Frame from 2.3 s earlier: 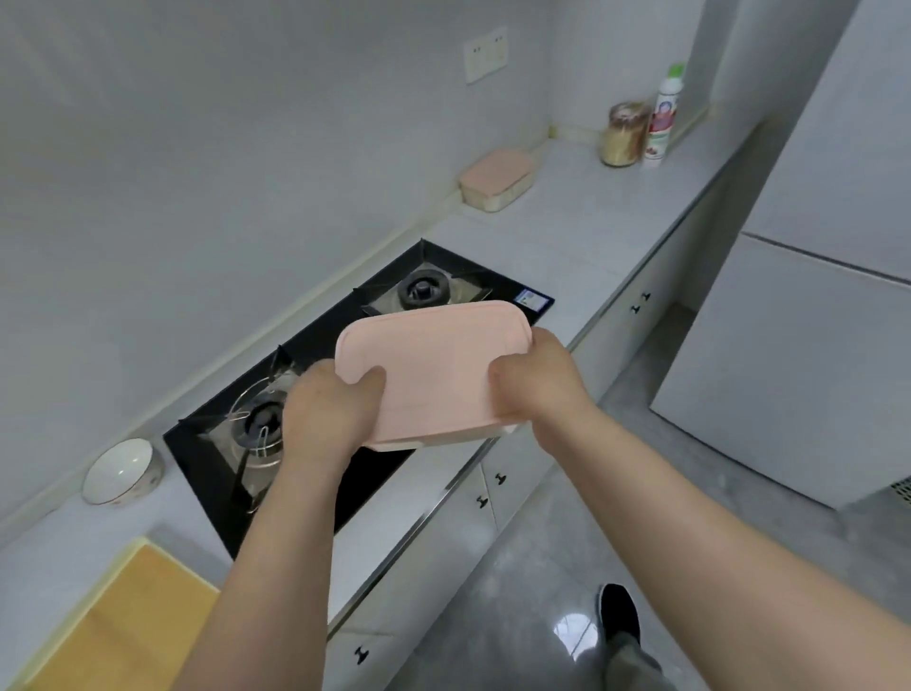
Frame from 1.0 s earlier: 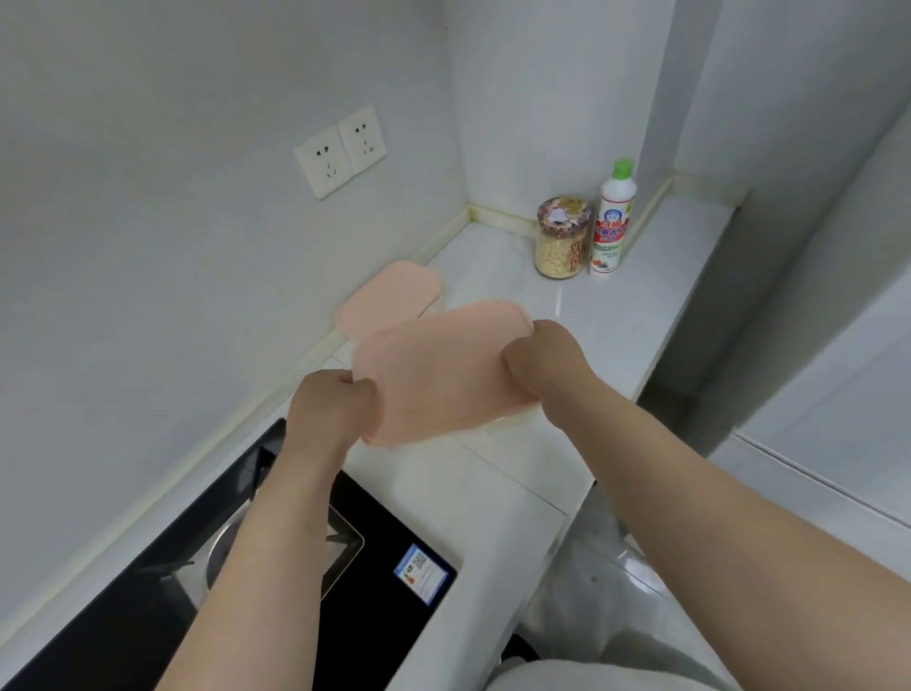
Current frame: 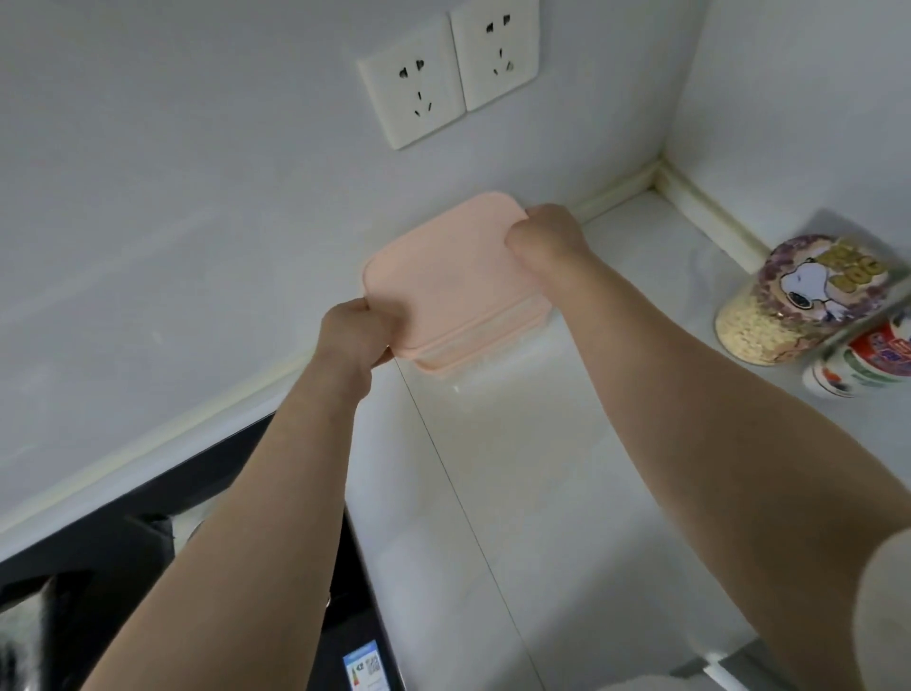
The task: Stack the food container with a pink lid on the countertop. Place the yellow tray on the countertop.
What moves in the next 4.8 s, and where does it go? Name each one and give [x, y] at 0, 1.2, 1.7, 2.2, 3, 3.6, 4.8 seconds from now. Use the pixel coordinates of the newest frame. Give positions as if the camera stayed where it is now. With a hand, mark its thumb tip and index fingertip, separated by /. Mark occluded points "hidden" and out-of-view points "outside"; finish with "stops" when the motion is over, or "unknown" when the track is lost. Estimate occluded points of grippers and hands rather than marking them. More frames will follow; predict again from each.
left hand: [398, 324]/[401, 322] [421, 341]/[384, 320] [289, 502]/[287, 528] outside unknown
right hand: [512, 238]/[515, 235] [526, 260]/[532, 247] [440, 385]/[506, 337] outside unknown

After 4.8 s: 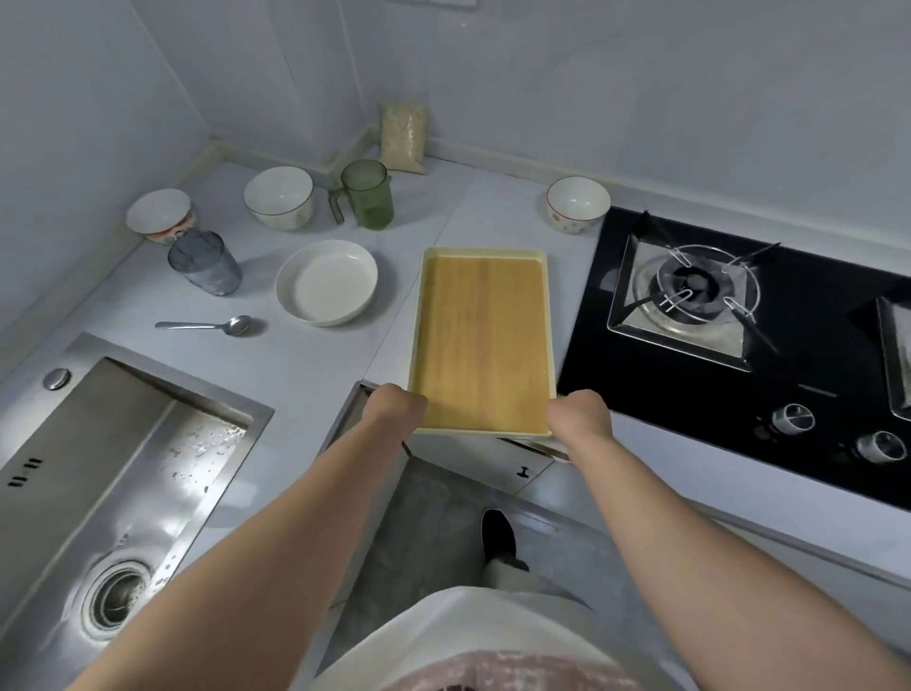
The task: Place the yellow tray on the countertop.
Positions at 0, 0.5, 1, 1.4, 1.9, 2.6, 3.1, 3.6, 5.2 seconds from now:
yellow tray: [483, 341] [482, 341] [481, 331] [498, 254] [713, 285] outside outside outside outside
left hand: [417, 399]/[411, 408] [415, 415]/[416, 409] [402, 397]/[406, 389] [392, 346]/[413, 335] [559, 382]/[599, 369] outside outside outside outside
right hand: [567, 416]/[564, 413] [566, 422]/[560, 416] [564, 415]/[555, 408] [589, 371]/[568, 363] [822, 523]/[786, 481] outside outside outside outside

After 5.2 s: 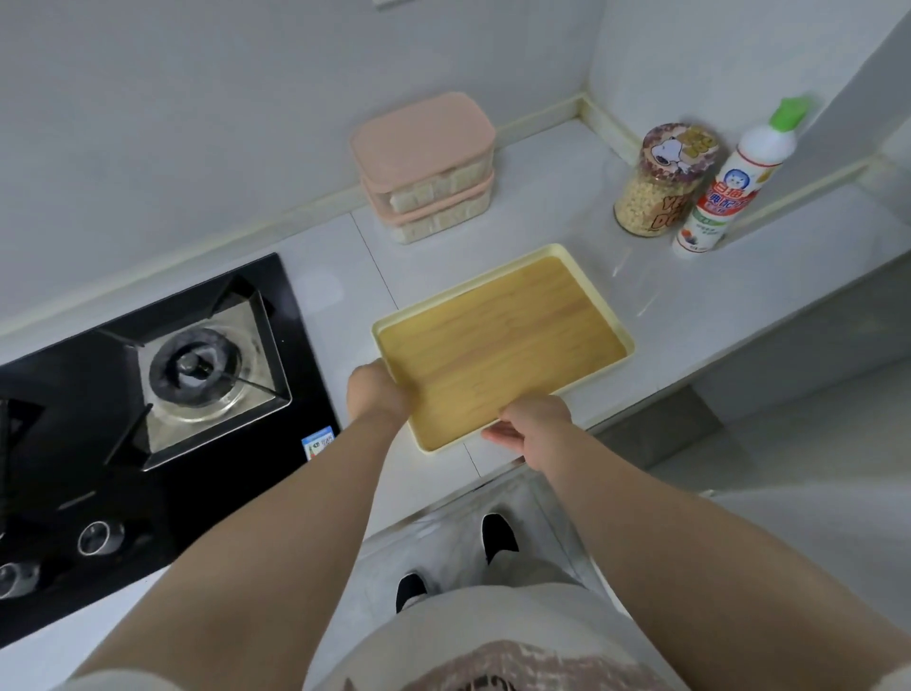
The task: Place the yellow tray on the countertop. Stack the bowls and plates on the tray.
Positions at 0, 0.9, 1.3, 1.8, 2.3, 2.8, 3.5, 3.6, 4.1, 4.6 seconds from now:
yellow tray: [501, 343] [463, 368] [463, 368] hidden hidden hidden hidden hidden hidden hidden
left hand: [395, 387]/[401, 392] [120, 499]/[127, 480] outside outside outside outside outside outside outside outside
right hand: [498, 414]/[502, 407] [225, 456]/[227, 465] outside outside outside outside outside outside outside outside

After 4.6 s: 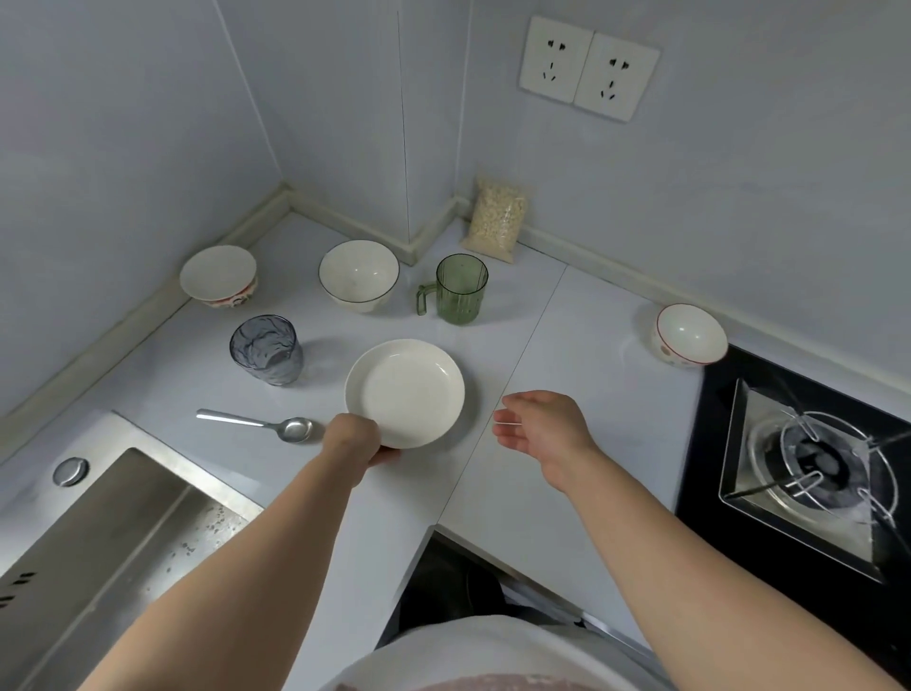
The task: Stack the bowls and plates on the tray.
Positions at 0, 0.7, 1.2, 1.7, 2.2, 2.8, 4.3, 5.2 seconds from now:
white plate: [404, 393] [433, 335] [352, 347] [294, 405] [232, 436] [516, 400] outside outside
floral bowl with dark rim: [359, 275] [359, 275] [359, 275] [360, 270] [343, 284] [702, 408] outside outside
left hand: [370, 439]/[378, 437] [416, 404]/[429, 393] [356, 427]/[361, 401] [290, 484]/[299, 446] [231, 524]/[234, 484] [478, 491]/[494, 454] outside outside
right hand: [508, 403]/[506, 406] [557, 371]/[553, 374] [419, 343]/[417, 353] [371, 297]/[366, 305] [378, 331]/[353, 330] [795, 490]/[728, 488] unknown

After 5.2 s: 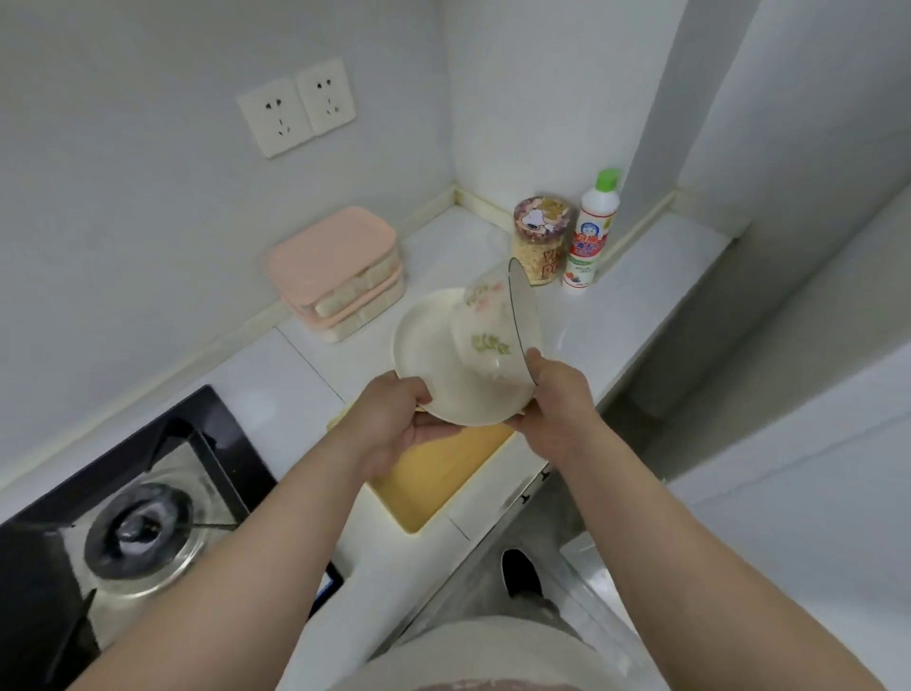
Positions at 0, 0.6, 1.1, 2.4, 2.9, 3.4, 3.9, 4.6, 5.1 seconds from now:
yellow tray: [434, 467] [443, 425] [393, 426] [367, 388] [367, 388] [364, 390] [362, 377] stops
white plate: [455, 360] [472, 326] [443, 347] [465, 338] [508, 343] stops
floral bowl with dark rim: [497, 323] [505, 287] [473, 306] [492, 301] [535, 311] [533, 315] [545, 317] [543, 319] [539, 324]
left hand: [432, 401]/[441, 383] [414, 457]/[400, 440] [379, 456]/[329, 417] [381, 440]/[376, 406] [389, 430]/[379, 422] [393, 425]/[381, 419] [480, 350]/[475, 340] [488, 299]/[480, 327] [485, 301]/[473, 332]
right hand: [526, 355]/[510, 357] [527, 313]/[520, 316] [500, 326]/[493, 331] [517, 317]/[513, 324] [556, 330]/[552, 335] [555, 329]/[549, 337] [569, 332]/[559, 347] [572, 328]/[564, 345] [567, 329]/[557, 344]

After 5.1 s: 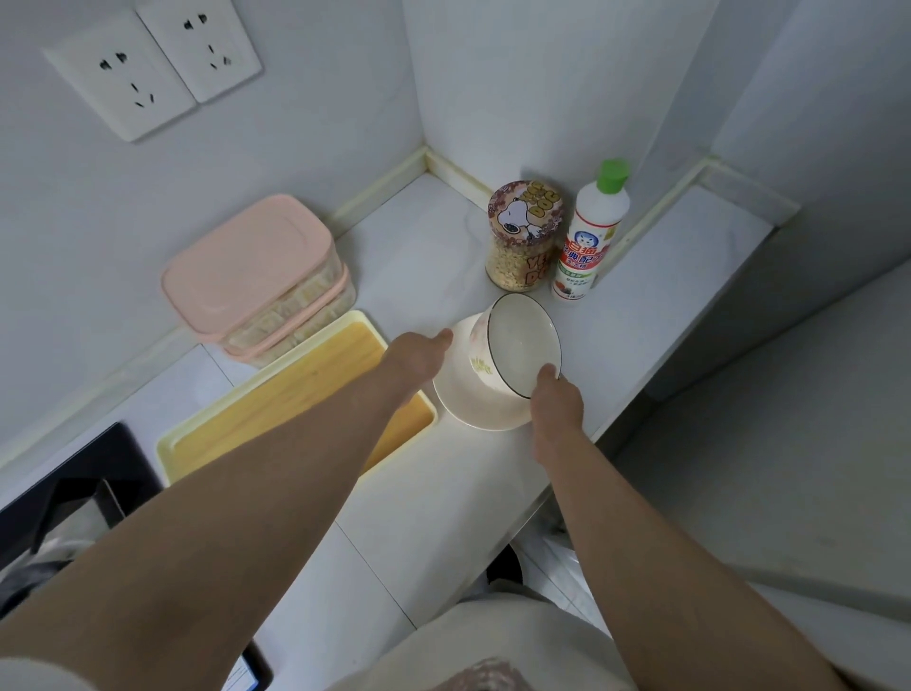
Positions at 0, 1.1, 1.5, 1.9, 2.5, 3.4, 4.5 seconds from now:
floral bowl with dark rim: [517, 345] [494, 357] [492, 345] [492, 345] hidden hidden hidden
left hand: [445, 329]/[434, 361] [447, 355]/[449, 361] [293, 442]/[322, 438] outside unknown
right hand: [547, 370]/[536, 381] [546, 356]/[538, 379] [497, 381]/[493, 381] outside outside outside unknown

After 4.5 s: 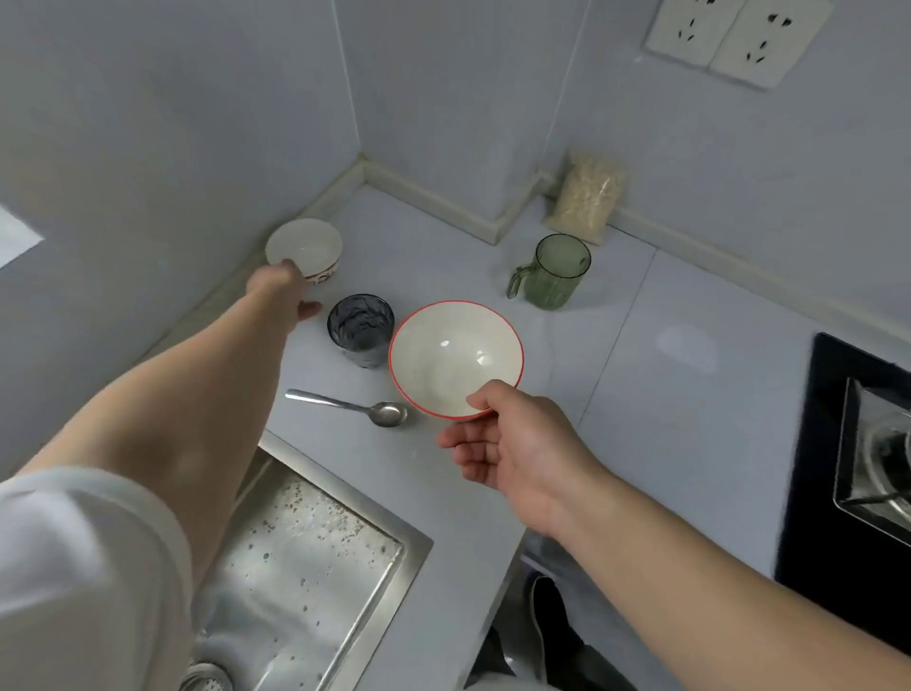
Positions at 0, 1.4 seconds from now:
white bowl with red rim: [455, 359] [819, 472]
white bowl with orange-red patterned outside: [305, 249] [716, 373]
left hand: [290, 266]/[291, 276] [692, 415]/[680, 396]
right hand: [470, 404]/[455, 419] [879, 569]/[849, 567]

